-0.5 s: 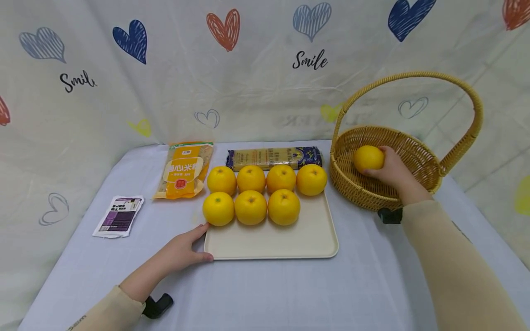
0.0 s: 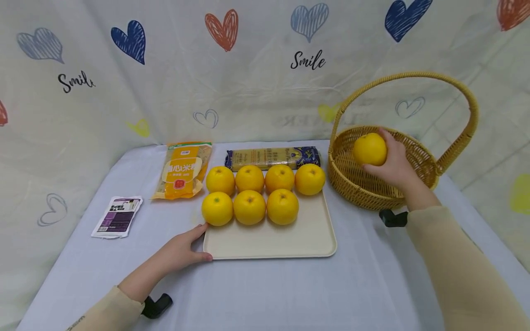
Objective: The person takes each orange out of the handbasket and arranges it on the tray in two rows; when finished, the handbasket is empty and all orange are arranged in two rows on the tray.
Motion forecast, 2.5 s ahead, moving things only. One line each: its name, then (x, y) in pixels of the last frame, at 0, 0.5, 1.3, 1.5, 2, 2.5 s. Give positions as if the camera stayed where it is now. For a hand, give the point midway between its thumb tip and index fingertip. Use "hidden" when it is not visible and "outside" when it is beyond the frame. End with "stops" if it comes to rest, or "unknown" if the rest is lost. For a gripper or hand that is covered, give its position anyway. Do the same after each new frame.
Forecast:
orange: (369, 151) (354, 158) (330, 180) (325, 189) (320, 203) hidden
right hand: (379, 146) (364, 158) (338, 177) (333, 187) (327, 201) unknown

